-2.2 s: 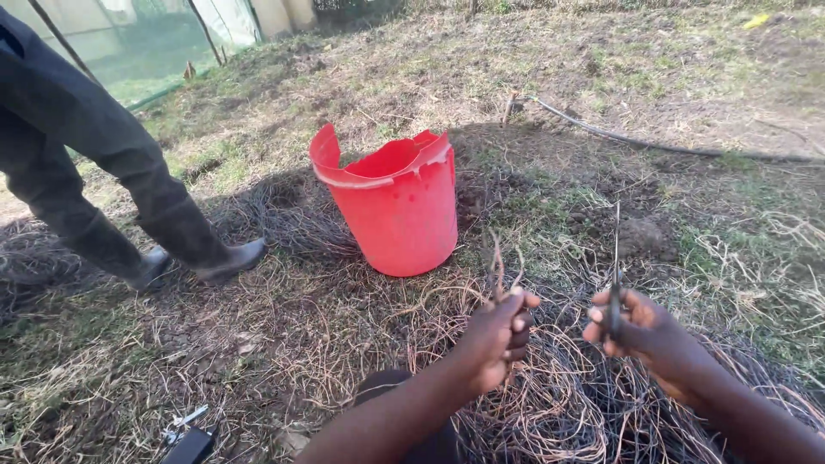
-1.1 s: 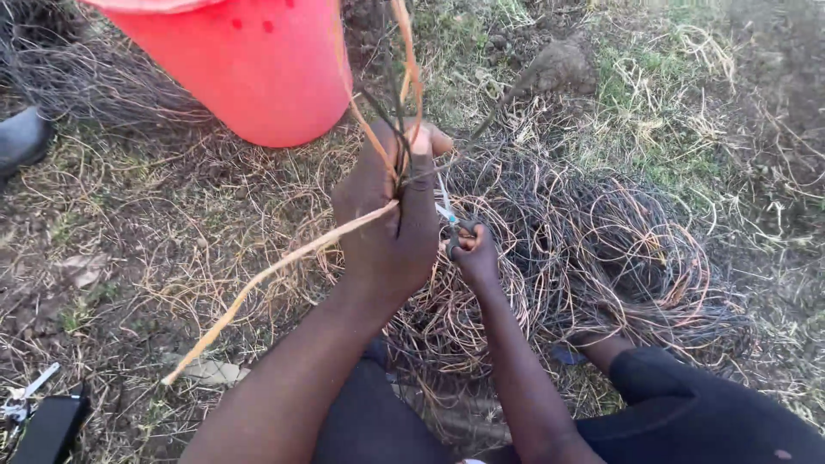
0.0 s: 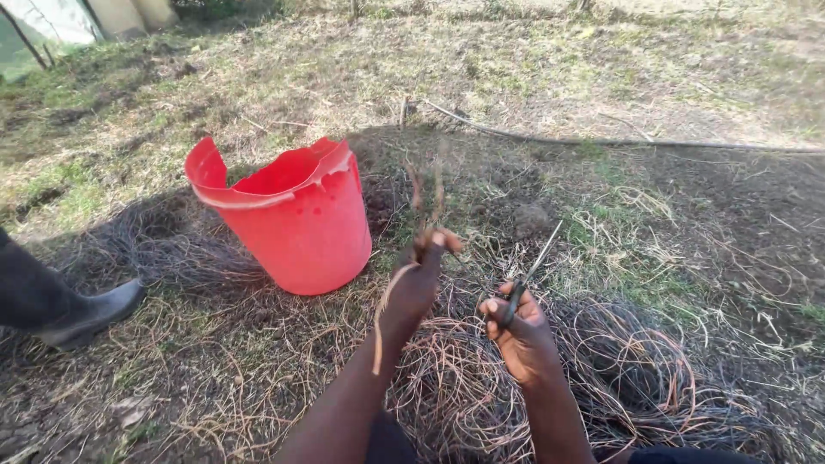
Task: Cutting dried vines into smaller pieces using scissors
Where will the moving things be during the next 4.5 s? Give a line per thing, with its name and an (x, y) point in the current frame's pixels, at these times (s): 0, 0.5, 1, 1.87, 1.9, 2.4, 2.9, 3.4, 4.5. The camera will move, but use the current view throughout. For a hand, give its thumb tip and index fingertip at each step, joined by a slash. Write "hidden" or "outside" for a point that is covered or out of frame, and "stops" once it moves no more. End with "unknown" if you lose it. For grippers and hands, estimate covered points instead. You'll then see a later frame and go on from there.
dark-handled scissors: (523, 281) (550, 303) (528, 305) (462, 319) (462, 319) (462, 322) (470, 325) (528, 309) (502, 313)
bunch of dried vine pieces: (423, 232) (187, 275) (459, 296) (415, 267) (415, 267) (432, 283) (423, 277) (474, 320) (261, 251)
left hand: (431, 242)/(454, 246) (194, 247)/(208, 236) (490, 310)/(479, 302) (441, 280)/(442, 275) (441, 282)/(443, 277) (449, 297)/(449, 291) (443, 296)/(439, 296) (483, 343)/(477, 341) (278, 242)/(276, 239)
right hand: (495, 306)/(505, 292) (528, 315)/(544, 294) (495, 323)/(523, 299) (441, 353)/(471, 359) (441, 353)/(472, 360) (444, 354)/(469, 359) (457, 348)/(469, 337) (502, 320)/(523, 302) (485, 326)/(489, 311)

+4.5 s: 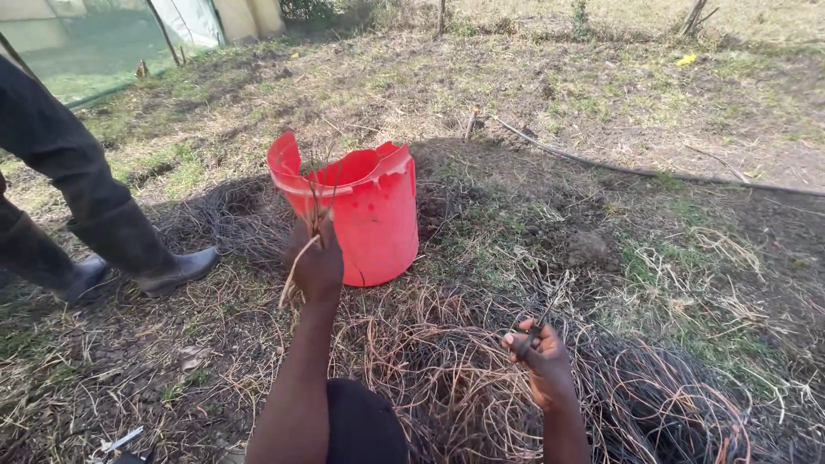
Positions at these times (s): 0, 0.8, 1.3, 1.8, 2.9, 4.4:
dark-handled scissors: (535, 330) (527, 289) (498, 329) (497, 314) (514, 328) (484, 357)
bunch of dried vine pieces: (314, 226) (474, 289) (378, 187) (86, 139) (483, 298) (362, 238)
left hand: (330, 220)/(329, 217) (483, 310)/(469, 325) (383, 192)/(374, 223) (118, 169)/(124, 190) (497, 306)/(488, 320) (372, 231)/(385, 251)
right hand: (514, 339)/(521, 326) (507, 295)/(525, 294) (473, 333)/(486, 323) (482, 327)/(495, 317) (487, 328)/(504, 322) (476, 375)/(490, 356)

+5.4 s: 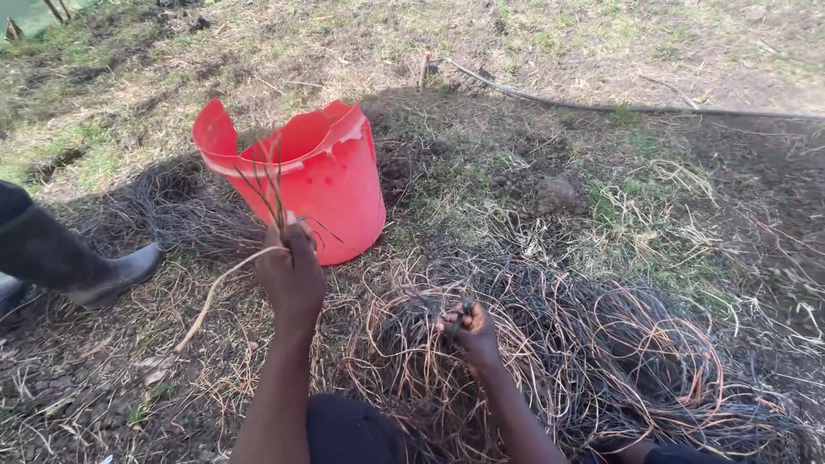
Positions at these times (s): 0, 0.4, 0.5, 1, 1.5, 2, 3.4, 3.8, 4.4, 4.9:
dark-handled scissors: (464, 311) (469, 292) (464, 297) (485, 296) (494, 297) (498, 299) (532, 291) (530, 290) (518, 297) (544, 282)
bunch of dried vine pieces: (281, 229) (312, 228) (340, 235) (441, 279) (411, 259) (438, 272) (432, 247) (438, 273) (453, 272) (456, 280)
left hand: (291, 219)/(311, 243) (326, 239)/(320, 238) (349, 242)/(349, 240) (432, 294)/(434, 293) (419, 267)/(413, 277) (449, 287)/(439, 300) (442, 257)/(455, 269) (457, 295)/(457, 305) (468, 289)/(473, 284) (475, 305)/(472, 301)
right hand: (439, 322)/(457, 308) (445, 303)/(462, 289) (445, 308)/(459, 293) (458, 308)/(474, 292) (491, 320)/(508, 305) (473, 304)/(494, 291) (499, 309)/(513, 293) (497, 307)/(512, 290) (484, 300)/(510, 289) (508, 288)/(520, 282)

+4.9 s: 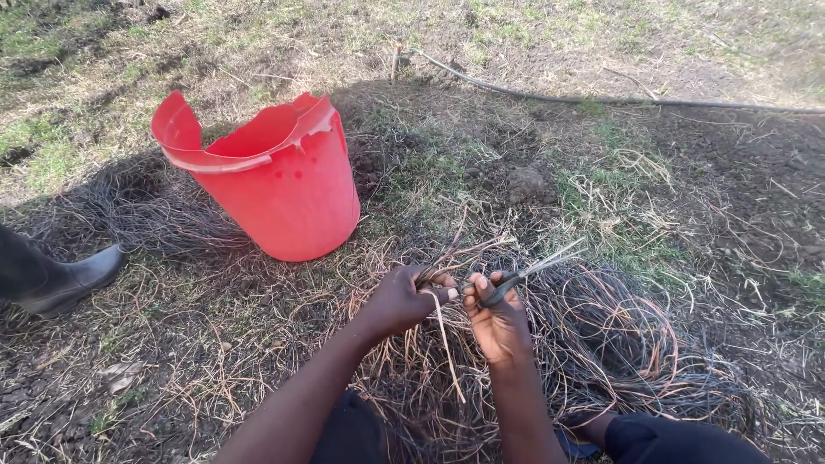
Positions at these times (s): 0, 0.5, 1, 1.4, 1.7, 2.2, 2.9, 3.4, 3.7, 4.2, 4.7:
dark-handled scissors: (518, 276) (511, 291) (500, 293) (501, 296) (502, 302) (495, 301) (499, 294) (507, 291) stops
bunch of dried vine pieces: (429, 275) (432, 274) (422, 273) (429, 276) (435, 279) (450, 293) (456, 293) (448, 284) (451, 295) (436, 262) (440, 265)
left hand: (449, 299)/(446, 295) (447, 296)/(442, 297) (442, 288)/(440, 291) (452, 287)/(449, 295) (455, 294)/(451, 297) (441, 304)/(447, 284) (451, 305)/(444, 293) (450, 299)/(453, 291) (436, 307)/(446, 282) (454, 270)/(458, 265) (453, 276)/(461, 279)
right hand: (483, 283)/(495, 276) (467, 288)/(502, 278) (460, 298)/(489, 288) (463, 298)/(487, 290) (457, 299)/(487, 292) (461, 305)/(492, 293) (467, 302)/(495, 286) stops

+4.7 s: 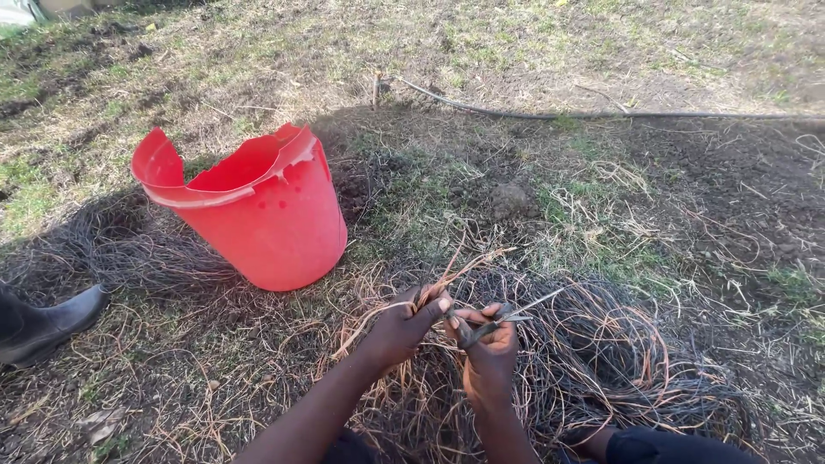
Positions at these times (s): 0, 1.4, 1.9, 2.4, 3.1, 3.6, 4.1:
dark-handled scissors: (499, 320) (494, 323) (489, 321) (481, 316) stops
bunch of dried vine pieces: (428, 294) (444, 321) (439, 316) (440, 323) (447, 332) (446, 329) (455, 337)
left hand: (442, 304)/(451, 307) (438, 332)/(444, 307) (428, 335)/(435, 321) (433, 332)/(430, 328) (427, 346)/(439, 334) (431, 341)/(440, 324) (430, 357)/(441, 338)
right hand: (462, 327)/(488, 313) (457, 337)/(477, 319) (458, 334)/(469, 318) (455, 336)/(464, 319) (459, 338)/(463, 324) (452, 340)/(462, 320) (461, 347)/(464, 330)

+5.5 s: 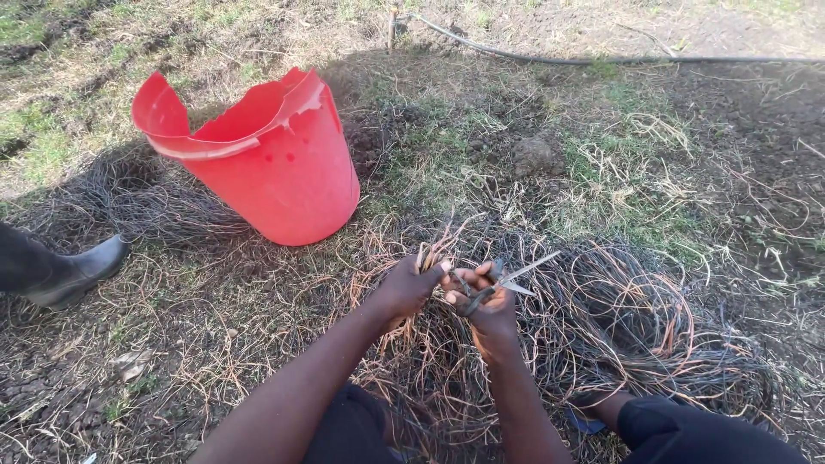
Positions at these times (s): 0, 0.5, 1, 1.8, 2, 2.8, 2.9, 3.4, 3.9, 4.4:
dark-handled scissors: (498, 284) (502, 279) (515, 287) (505, 297) (499, 299) (509, 303) (507, 302) (485, 286) (498, 271) (499, 275)
left hand: (445, 267)/(447, 281) (442, 286)/(450, 275) (446, 290)/(446, 281) (441, 290)/(444, 272) (439, 289)/(442, 271) (450, 289)/(447, 268) (447, 285)/(445, 266) (444, 294)/(437, 267) (439, 284)/(434, 270) (445, 279)/(443, 269)
right hand: (451, 291)/(481, 272) (466, 282)/(497, 272) (469, 284)/(505, 274) (460, 285)/(499, 280) (453, 288)/(493, 282) (462, 286)/(505, 286) (459, 286)/(500, 283) (454, 290)/(482, 273) (464, 287)/(478, 274) (460, 285)/(482, 271)

